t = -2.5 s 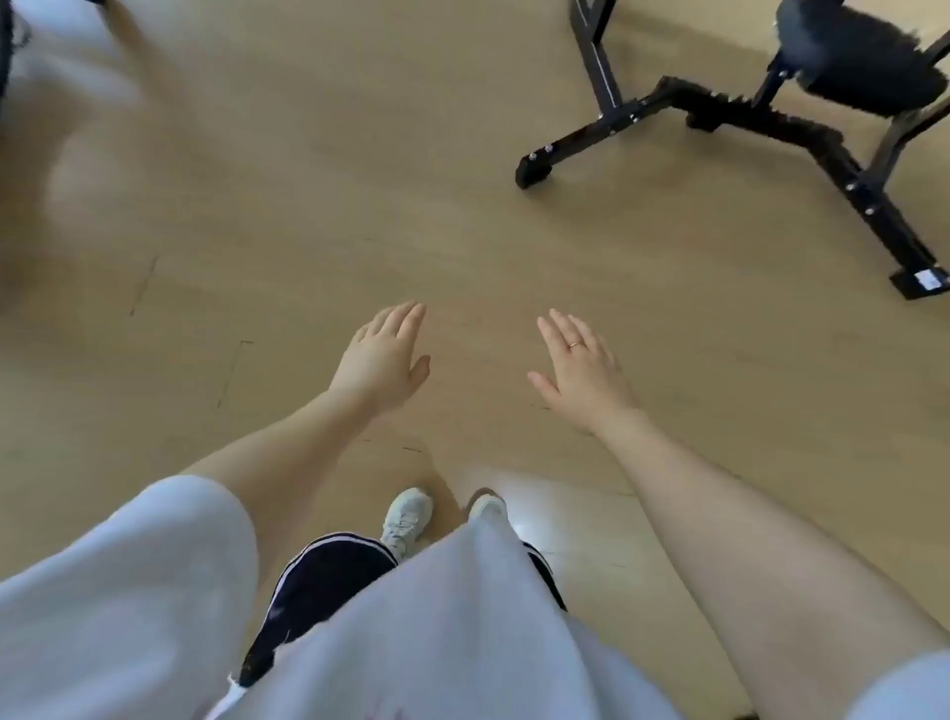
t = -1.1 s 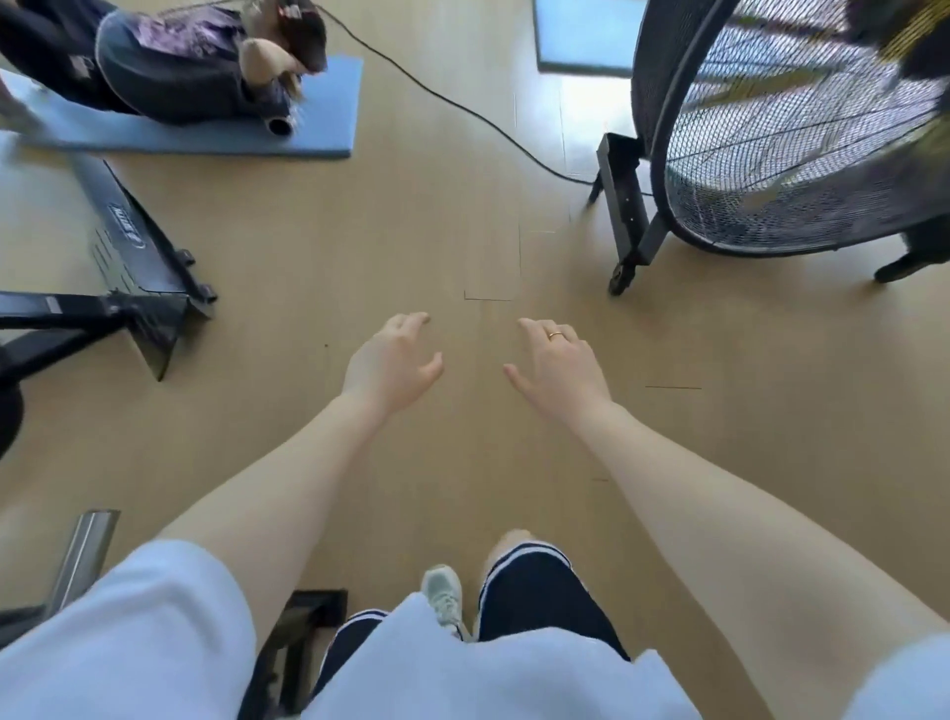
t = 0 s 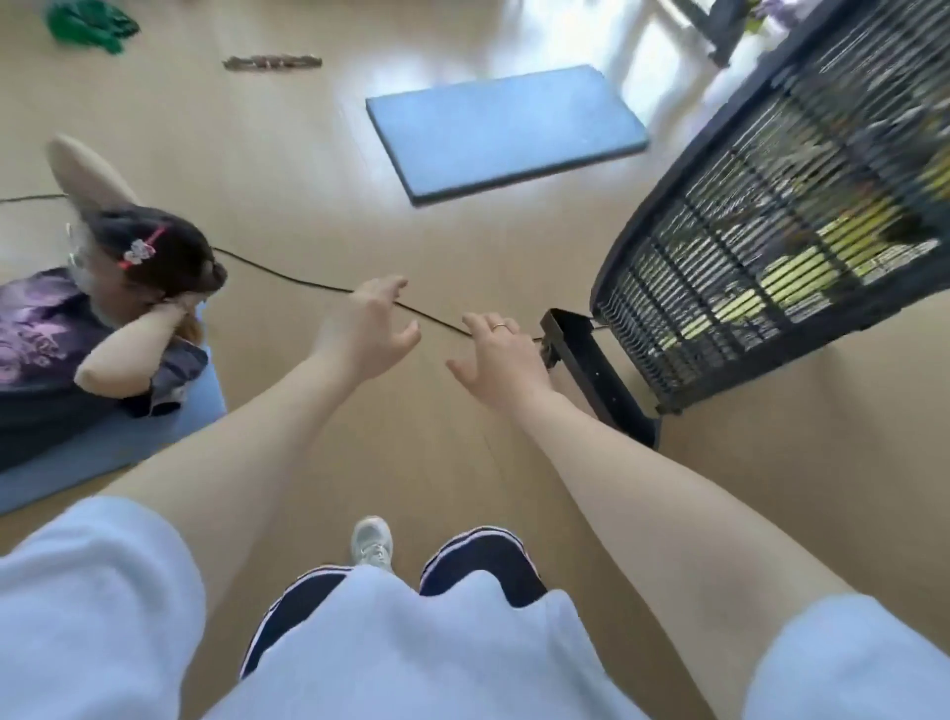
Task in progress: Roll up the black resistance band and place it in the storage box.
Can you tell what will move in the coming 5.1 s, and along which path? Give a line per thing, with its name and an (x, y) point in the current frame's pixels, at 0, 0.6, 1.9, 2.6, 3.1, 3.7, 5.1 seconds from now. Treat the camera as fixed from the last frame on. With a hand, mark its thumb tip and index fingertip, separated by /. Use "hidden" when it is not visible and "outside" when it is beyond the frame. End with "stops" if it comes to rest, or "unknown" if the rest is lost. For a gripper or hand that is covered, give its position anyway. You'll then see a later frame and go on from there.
green resistance band: (89, 25) (89, 25) (89, 25) (89, 25) (89, 25) (89, 25) (72, 5)
left hand: (414, 318)/(402, 274) (352, 60)/(338, 50) outside outside outside outside (32, 4)/(59, 13)
right hand: (450, 355)/(467, 312) (389, 85)/(403, 65) outside outside outside outside (68, 20)/(68, 19)

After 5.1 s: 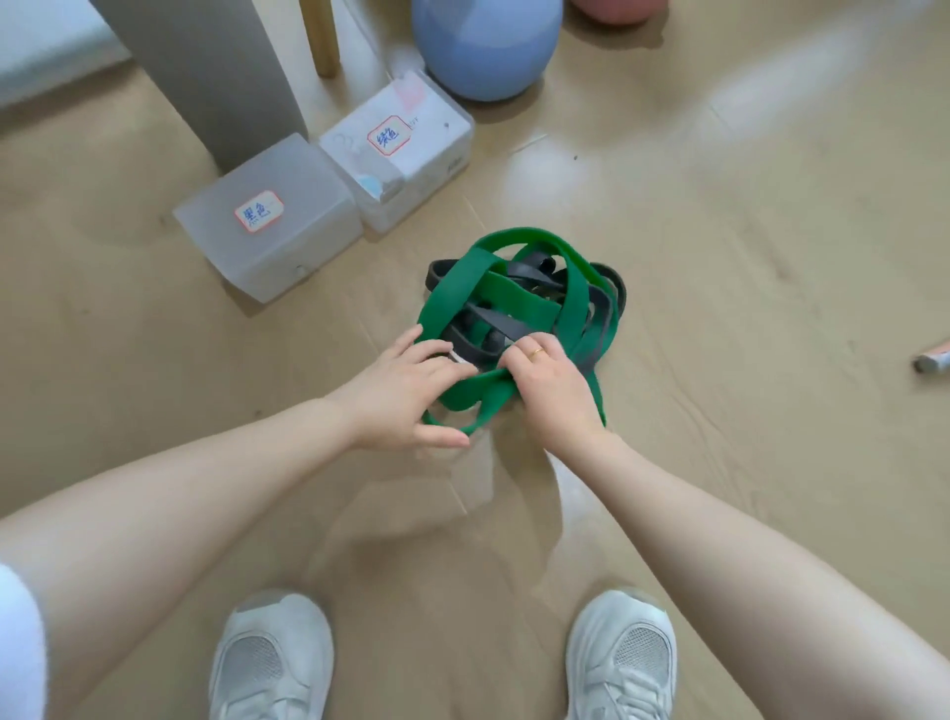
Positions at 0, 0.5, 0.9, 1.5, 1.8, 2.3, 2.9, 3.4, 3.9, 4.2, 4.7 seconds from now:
black resistance band: (520, 309) (520, 309) (520, 309) (520, 309) (520, 309) (520, 309) (520, 309) (441, 385) (482, 383) (463, 383) (418, 366)
green resistance band: (512, 315) (420, 392) (421, 411) (421, 413) (405, 405) (382, 425) (373, 328) (386, 352) (433, 369) (394, 353) (390, 355)
left hand: (470, 435)/(476, 363) (333, 404)/(323, 414) (377, 350)/(379, 335) (393, 339)/(379, 339) (408, 300)/(423, 304) (377, 352)/(386, 325) (277, 282)/(254, 258) (393, 327)/(426, 301) (409, 328)/(413, 321) (397, 280)/(403, 304) (304, 254)/(313, 293)
right hand: (518, 387)/(511, 378) (418, 457)/(398, 403) (476, 313)/(480, 275) (456, 307)/(481, 300) (389, 319)/(457, 285) (409, 363)/(397, 355) (543, 228)/(505, 196) (454, 345)/(436, 316) (535, 445)/(517, 418) (478, 331)/(478, 342) (552, 223)/(533, 220)

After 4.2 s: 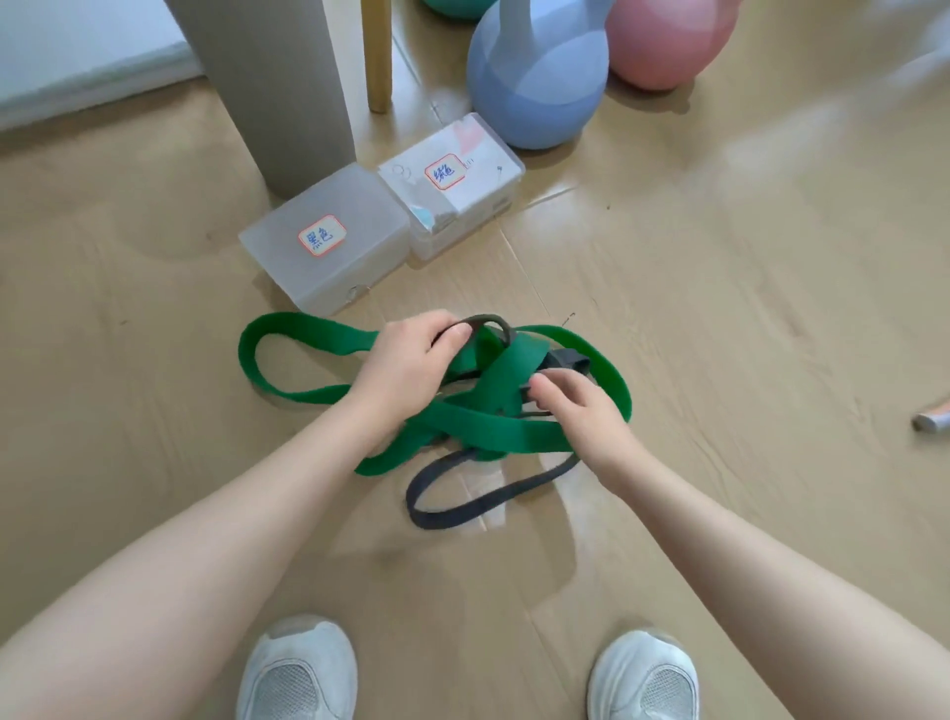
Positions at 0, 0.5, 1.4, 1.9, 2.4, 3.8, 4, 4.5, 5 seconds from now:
black resistance band: (497, 416) (466, 422) (454, 449) (457, 467) (570, 418) (840, 248) (885, 242) (787, 356) (593, 390)
green resistance band: (453, 389) (466, 397) (477, 390) (449, 405) (509, 439) (597, 396) (593, 378) (611, 354) (535, 354)
left hand: (464, 320)/(465, 342) (395, 295)/(400, 332) (451, 392)/(473, 402) (411, 399)/(445, 366) (565, 312)/(590, 315) (669, 132)/(656, 171) (655, 322)/(630, 325) (624, 290)/(627, 272) (434, 223)/(419, 200)
right hand: (533, 372)/(526, 380) (619, 279)/(603, 275) (488, 368)/(470, 315) (490, 392)/(468, 375) (663, 281)/(642, 267) (743, 205)/(732, 219) (802, 176)/(797, 186) (742, 241)/(742, 268) (742, 455)/(718, 456)

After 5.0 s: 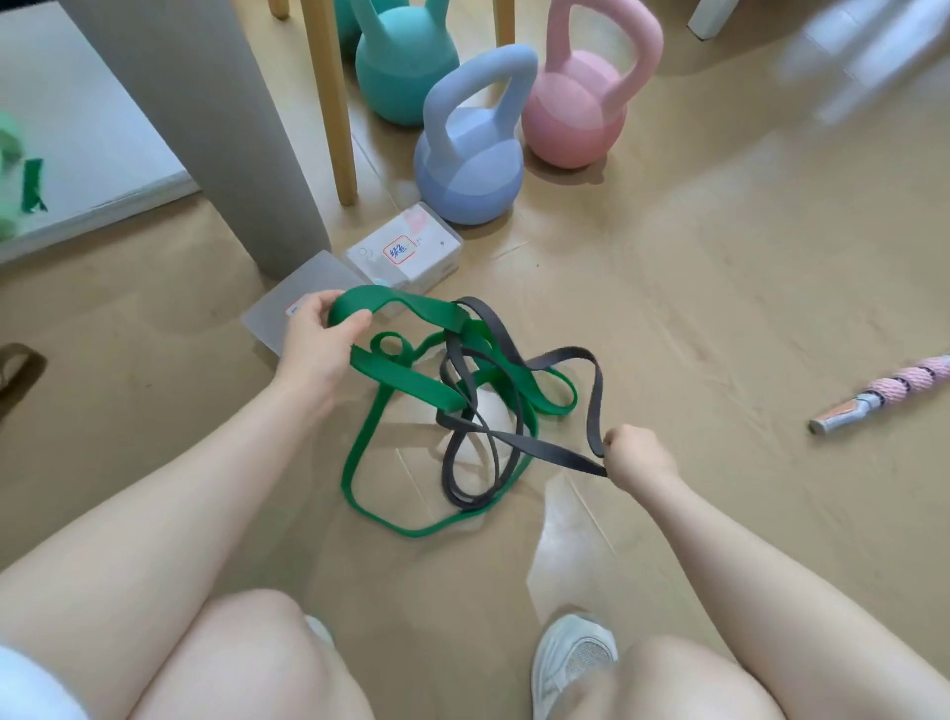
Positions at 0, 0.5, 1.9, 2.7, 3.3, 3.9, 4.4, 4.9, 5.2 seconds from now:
black resistance band: (505, 416) (470, 429) (449, 461) (442, 474) (431, 488) (432, 473) (402, 439) (286, 480) (338, 484)
green resistance band: (438, 393) (427, 404) (440, 419) (456, 408) (452, 415) (457, 415) (482, 424) (449, 448) (446, 436)
left hand: (364, 309)/(354, 294) (381, 397)/(387, 377) (409, 462)/(408, 465) (373, 494)/(379, 489) (377, 443)/(386, 409) (413, 437)/(420, 432) (359, 334)/(369, 351) (240, 364)/(250, 347) (289, 499)/(279, 461)
right hand: (624, 460)/(610, 461) (490, 353)/(493, 322) (454, 495)/(473, 479) (568, 339)/(562, 353) (518, 426)/(496, 394) (508, 414)/(489, 394) (591, 456)/(585, 442) (396, 489)/(398, 441) (489, 443)/(488, 415)

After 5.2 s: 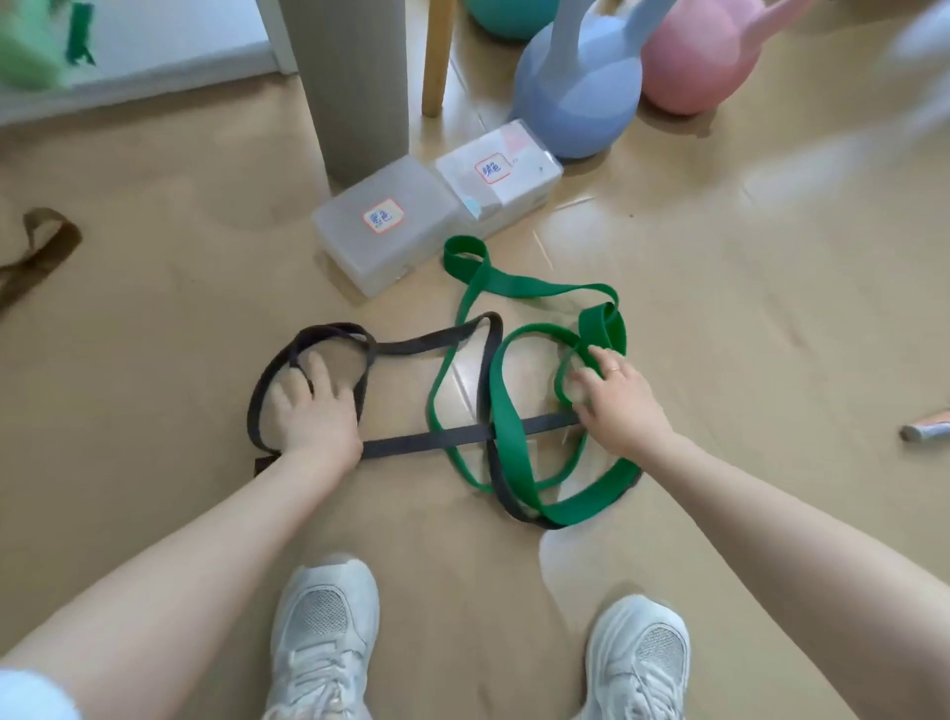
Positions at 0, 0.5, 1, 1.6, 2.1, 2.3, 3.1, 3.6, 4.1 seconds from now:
black resistance band: (408, 416) (429, 381) (570, 389) (519, 386) (474, 395) (419, 395) (374, 396) (374, 396) (387, 413)
green resistance band: (537, 379) (545, 371) (753, 293) (693, 331) (693, 331) (693, 331) (670, 331) (687, 305) (686, 315)
left hand: (347, 426)/(337, 383) (516, 356)/(500, 331) (745, 244)/(749, 225) (573, 399)/(580, 356) (512, 407)/(509, 381) (420, 414)/(388, 370) (545, 346)/(494, 328) (597, 313)/(579, 268) (428, 410)/(426, 377)
right hand: (577, 396)/(575, 366) (559, 362)/(613, 343) (753, 254)/(755, 236) (615, 393)/(600, 357) (509, 399)/(500, 341) (430, 411)/(398, 376) (633, 430)/(643, 382) (689, 360)/(710, 333) (505, 447)/(498, 418)

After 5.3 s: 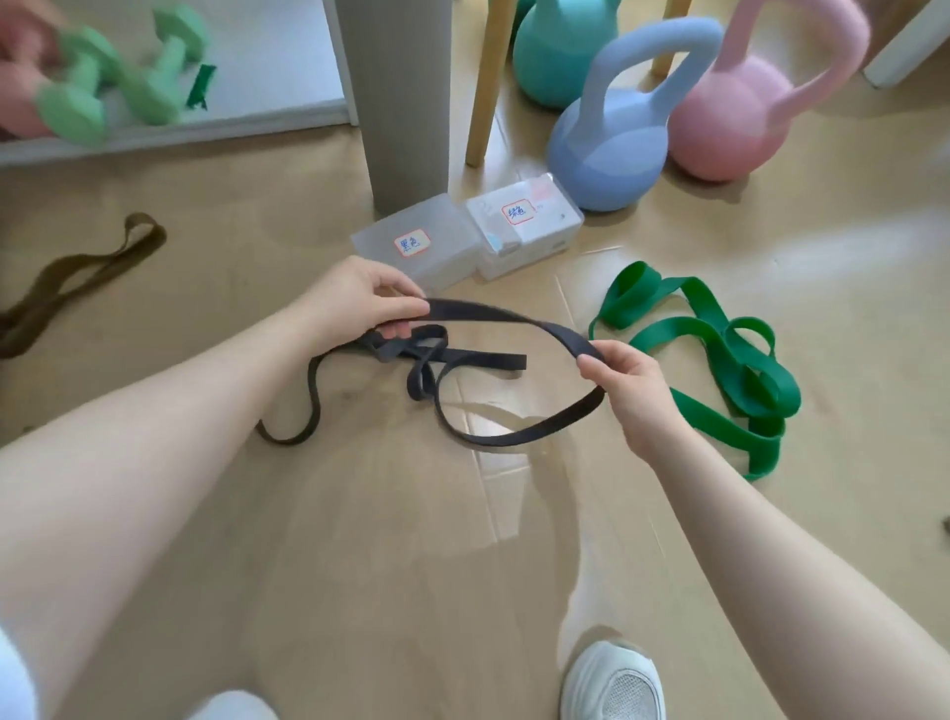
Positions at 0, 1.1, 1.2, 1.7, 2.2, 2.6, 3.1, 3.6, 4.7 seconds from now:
black resistance band: (438, 364) (423, 396) (424, 406) (421, 419) (434, 427) (443, 456) (428, 434) (454, 409) (444, 390)
left hand: (429, 305)/(429, 310) (363, 407)/(375, 396) (370, 397)/(379, 383) (421, 406)/(429, 369) (481, 391)/(470, 335) (490, 413)/(486, 396) (413, 395)/(417, 381) (468, 373)/(475, 354) (455, 385)/(452, 378)
right hand: (574, 356)/(570, 350) (440, 428)/(417, 396) (430, 474)/(415, 462) (516, 352)/(532, 343) (489, 392)/(494, 377) (496, 361)/(487, 357) (567, 337)/(562, 342) (617, 413)/(614, 415) (634, 479)/(631, 467)

